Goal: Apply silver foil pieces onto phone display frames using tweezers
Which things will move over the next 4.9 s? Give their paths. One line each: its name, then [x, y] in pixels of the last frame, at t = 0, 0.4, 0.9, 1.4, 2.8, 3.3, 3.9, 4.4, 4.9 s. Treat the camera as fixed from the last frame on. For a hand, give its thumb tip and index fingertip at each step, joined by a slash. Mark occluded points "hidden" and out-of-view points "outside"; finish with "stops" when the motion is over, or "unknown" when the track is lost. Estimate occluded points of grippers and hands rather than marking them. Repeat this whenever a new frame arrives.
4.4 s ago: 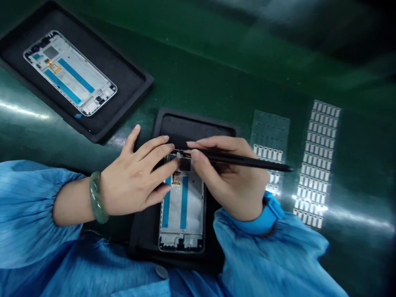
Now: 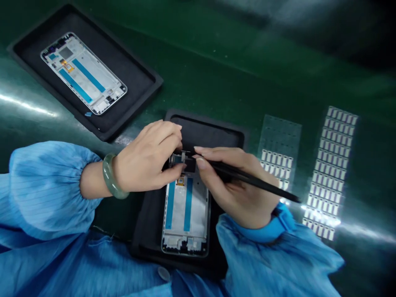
black tweezers: [243, 177] [251, 169] [250, 163] [241, 164] [279, 172] hidden outside outside outside
black foam tray: [188, 192] [188, 192] [188, 192] [188, 192] [188, 192] [187, 192] outside hidden hidden
phone display frame with blue strips: [186, 205] [186, 205] [186, 205] [186, 205] [186, 205] [181, 192] outside hidden hidden
black foam tray: [85, 72] [85, 72] [85, 72] [85, 72] [85, 72] [85, 72] [85, 72] [84, 78] [182, 184]
phone display frame with blue strips: [84, 73] [84, 73] [84, 73] [84, 73] [84, 73] [84, 73] [84, 73] [80, 79] [173, 177]
left hand: [181, 160]/[181, 151] [180, 162]/[180, 151] [181, 162]/[181, 152] [180, 161]/[182, 152] [189, 194]/[193, 170] [244, 215]/[222, 197] [264, 46]/[264, 26] [136, 118]/[122, 115] [174, 246]/[171, 244]
right hand: [197, 163]/[200, 155] [202, 159]/[206, 148] [203, 156]/[208, 146] [197, 158]/[200, 148] [225, 155]/[238, 147] unknown

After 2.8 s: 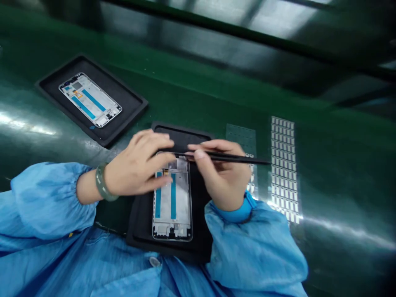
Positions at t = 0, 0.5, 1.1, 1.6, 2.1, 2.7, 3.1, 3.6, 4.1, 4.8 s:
black tweezers: [226, 158] outside [339, 236] [346, 235] [363, 247] [283, 210] [285, 206] [296, 210] [266, 176] [209, 154]
black foam tray: [173, 191] [176, 191] [217, 53] [216, 32] stops
phone display frame with blue strips: [173, 196] [170, 190] [214, 44] [217, 24] stops
black foam tray: [92, 100] [92, 100] [92, 100] [93, 102] [168, 179] [178, 189] stops
phone display frame with blue strips: [90, 100] [90, 100] [90, 100] [89, 102] [162, 176] [177, 190] stops
small silver foil piece: hidden hidden hidden hidden hidden [234, 199] [238, 199] [237, 196] [207, 172] [174, 161]
left hand: [172, 183]/[174, 165] [221, 204]/[203, 192] [217, 81]/[214, 69] [130, 130]/[119, 128] [167, 241]/[163, 238] [228, 240]/[231, 212] [224, 239]/[230, 214] [238, 203]/[233, 204] [179, 168]/[178, 152] [166, 175]/[166, 166]
right hand: [194, 151]/[200, 144] [333, 180]/[363, 187] [293, 206]/[297, 202] [293, 202]/[295, 200] [323, 219]/[318, 213] [263, 197]/[259, 195] [271, 194]/[267, 193] [281, 196]/[275, 193] [242, 165]/[241, 159] [190, 149]/[193, 150]

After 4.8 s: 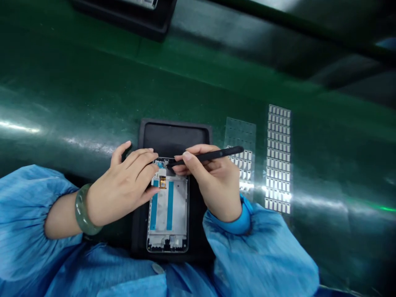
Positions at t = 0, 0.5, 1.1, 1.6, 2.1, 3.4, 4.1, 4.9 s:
black tweezers: [206, 157] [207, 156] [209, 165] [216, 158] [211, 160] [212, 160] [213, 161] [224, 163]
left hand: [158, 181]/[158, 169] [159, 183]/[157, 171] [160, 183]/[166, 166] stops
right hand: [184, 153]/[188, 152] [183, 153]/[187, 152] [178, 163]/[182, 156] [186, 155]/[191, 147] [180, 159]/[183, 150] [179, 158]/[181, 152] [179, 159]/[180, 153] [191, 157]/[193, 150]

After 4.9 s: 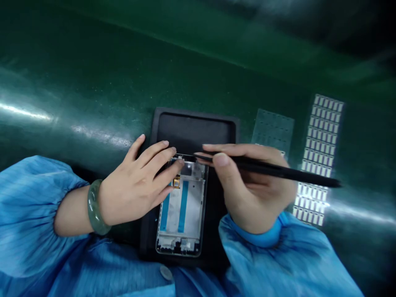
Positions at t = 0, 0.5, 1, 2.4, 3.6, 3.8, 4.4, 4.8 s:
black tweezers: [263, 168] [239, 166] [237, 164] [235, 166] [238, 163] [242, 163] [238, 163] [239, 163]
right hand: [214, 157]/[219, 149] [195, 160]/[196, 150] [195, 156]/[197, 152] [196, 153]/[195, 153] [195, 156]/[197, 150] [198, 156]/[201, 150] [194, 156]/[196, 150] [194, 155]/[196, 151]

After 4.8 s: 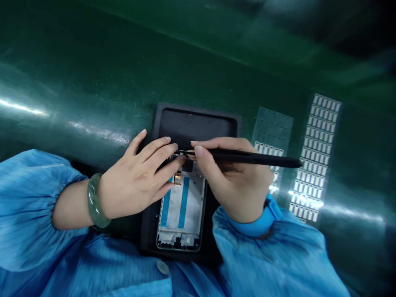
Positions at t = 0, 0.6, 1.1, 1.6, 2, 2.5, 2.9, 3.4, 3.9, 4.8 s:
black tweezers: [242, 158] [237, 166] [256, 165] [247, 173] [242, 176] [248, 175] [240, 177] [239, 176] [253, 166] [240, 161]
left hand: [173, 180]/[183, 159] [173, 180]/[183, 158] [173, 180]/[183, 158] [173, 180]/[183, 159] [173, 180]/[183, 160] [177, 157]/[182, 148] [174, 152]/[177, 151] [177, 149]/[173, 152] [177, 160]/[176, 150] [187, 178]/[175, 151]
right hand: [197, 150]/[199, 146] [194, 154]/[195, 149] [202, 153]/[209, 146] [197, 161]/[201, 151] [196, 162]/[199, 154] [198, 161]/[203, 154] [193, 163]/[196, 156] [193, 160]/[198, 155] [202, 153]/[207, 146] [196, 154]/[200, 146]

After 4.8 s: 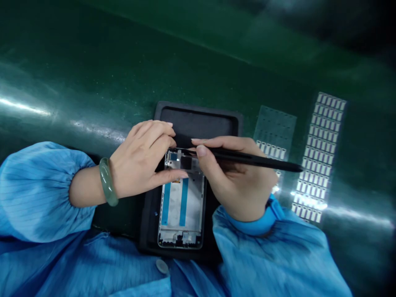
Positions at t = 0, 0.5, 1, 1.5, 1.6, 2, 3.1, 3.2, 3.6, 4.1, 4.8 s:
black tweezers: [243, 158] [252, 161] [246, 155] [237, 158] [239, 157] [239, 163] [267, 165] [279, 171] [308, 187] [321, 187] [380, 216]
black foam tray: [189, 181] [189, 181] [189, 181] [189, 181] [189, 181] [189, 181] [189, 181] [189, 181] [189, 181] [182, 183] [175, 189]
phone display frame with blue strips: [182, 198] [182, 198] [182, 198] [182, 198] [182, 198] [182, 198] [182, 198] [182, 198] [182, 198] [171, 180] [169, 162]
left hand: [189, 176]/[176, 149] [182, 174]/[176, 149] [181, 173]/[176, 147] [180, 172]/[175, 147] [180, 172]/[175, 147] [180, 172]/[174, 147] [181, 174]/[174, 147] [184, 174]/[175, 145] [189, 205]/[182, 191] [176, 237]/[192, 235] [177, 180]/[192, 124]
right hand: [197, 151]/[201, 144] [201, 152]/[206, 142] [197, 150]/[204, 139] [195, 151]/[198, 143] [195, 149]/[199, 140] [197, 152]/[198, 143] [214, 147]/[217, 142] [221, 151]/[226, 144] [240, 160]/[247, 153] [256, 161]/[265, 153] [295, 172]/[312, 161]

